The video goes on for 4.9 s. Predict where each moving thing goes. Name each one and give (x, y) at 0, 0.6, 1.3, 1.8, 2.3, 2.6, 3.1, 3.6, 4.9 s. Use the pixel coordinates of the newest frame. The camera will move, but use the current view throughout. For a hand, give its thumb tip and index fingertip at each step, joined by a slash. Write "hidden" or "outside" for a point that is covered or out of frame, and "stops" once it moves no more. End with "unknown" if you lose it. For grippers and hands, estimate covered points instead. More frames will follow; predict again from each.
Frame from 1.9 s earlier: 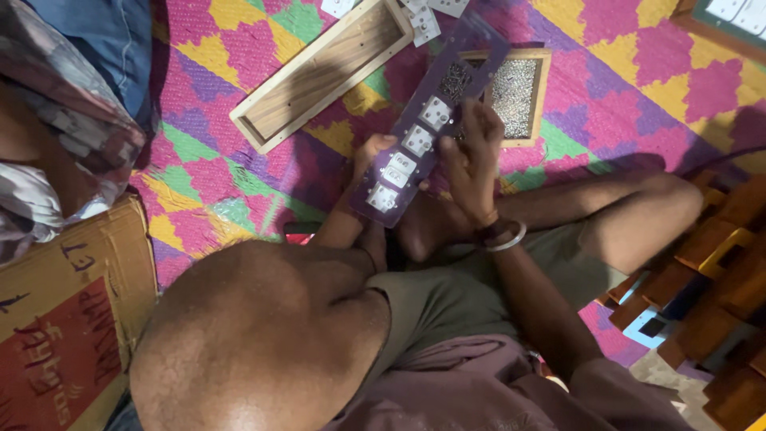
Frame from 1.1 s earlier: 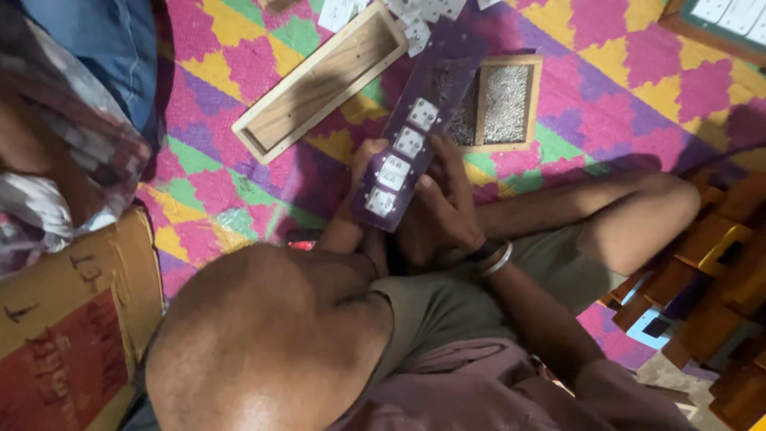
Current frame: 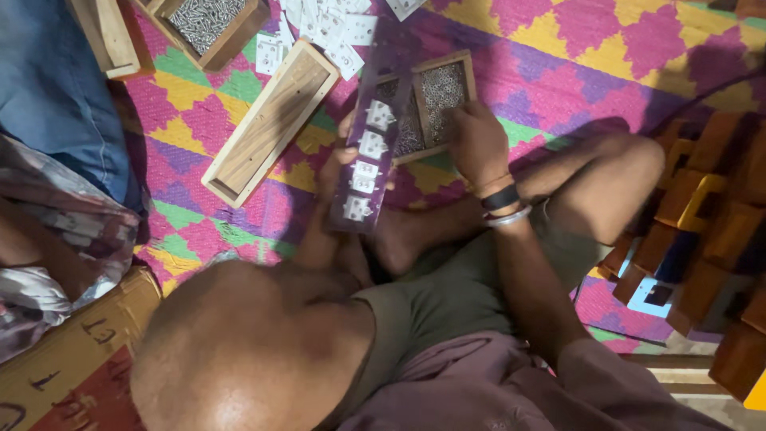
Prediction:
purple switchboard panel with white sockets: (377, 125) (379, 138) (390, 140) (382, 139) (380, 139) (380, 141) (366, 133) (363, 128) (383, 141)
left hand: (359, 141)/(374, 84) (355, 144)/(394, 135) (365, 140)/(408, 128) (359, 137)/(406, 120) (348, 139)/(398, 112) (345, 144)/(395, 110) (332, 135)/(387, 106) (333, 141)/(381, 113) (368, 140)/(385, 79)
right hand: (447, 121)/(441, 105) (432, 120)/(433, 119) (406, 127)/(405, 129) (399, 126)/(401, 124) (398, 133)/(403, 128) (391, 135)/(396, 123) (400, 156)/(411, 110) (425, 131)/(425, 138) (439, 117)/(439, 117)

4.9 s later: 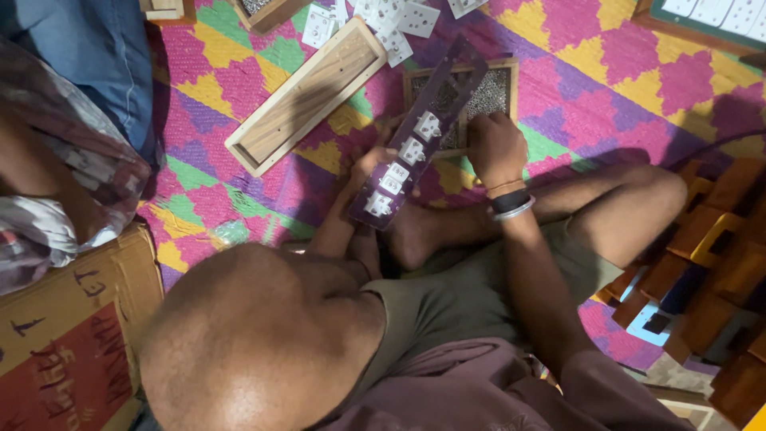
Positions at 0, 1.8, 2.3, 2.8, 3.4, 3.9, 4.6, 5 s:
purple switchboard panel with white sockets: (424, 133) (434, 145) (438, 146) (406, 119) (414, 117) (417, 117) stops
left hand: (412, 129)/(434, 73) (433, 152)/(453, 90) unknown
right hand: (470, 122)/(470, 122) (438, 127)/(453, 121) (445, 109)/(468, 97) (495, 96)/(508, 92) (504, 114)/(513, 113) (506, 113)/(515, 105) (506, 118)/(518, 110) (504, 118)/(513, 123)

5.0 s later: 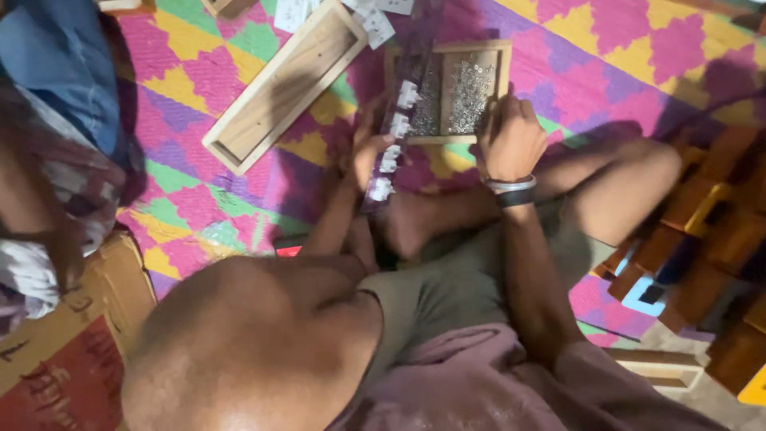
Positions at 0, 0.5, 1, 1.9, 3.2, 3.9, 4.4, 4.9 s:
purple switchboard panel with white sockets: (406, 102) (408, 102) (409, 101) (403, 107) (345, 93) (296, 89) (314, 108) (312, 117)
left hand: (408, 113)/(402, 55) (416, 113)/(408, 50) (416, 120)/(410, 51) (388, 108)/(404, 63) (360, 139)/(319, 55) (318, 128)/(256, 76) (333, 148)/(284, 98) (327, 156)/(287, 108)
right hand: (491, 95)/(501, 99) (492, 87)/(501, 98) (494, 98)/(504, 97) (459, 114)/(453, 111) (409, 105)/(414, 96) outside unknown

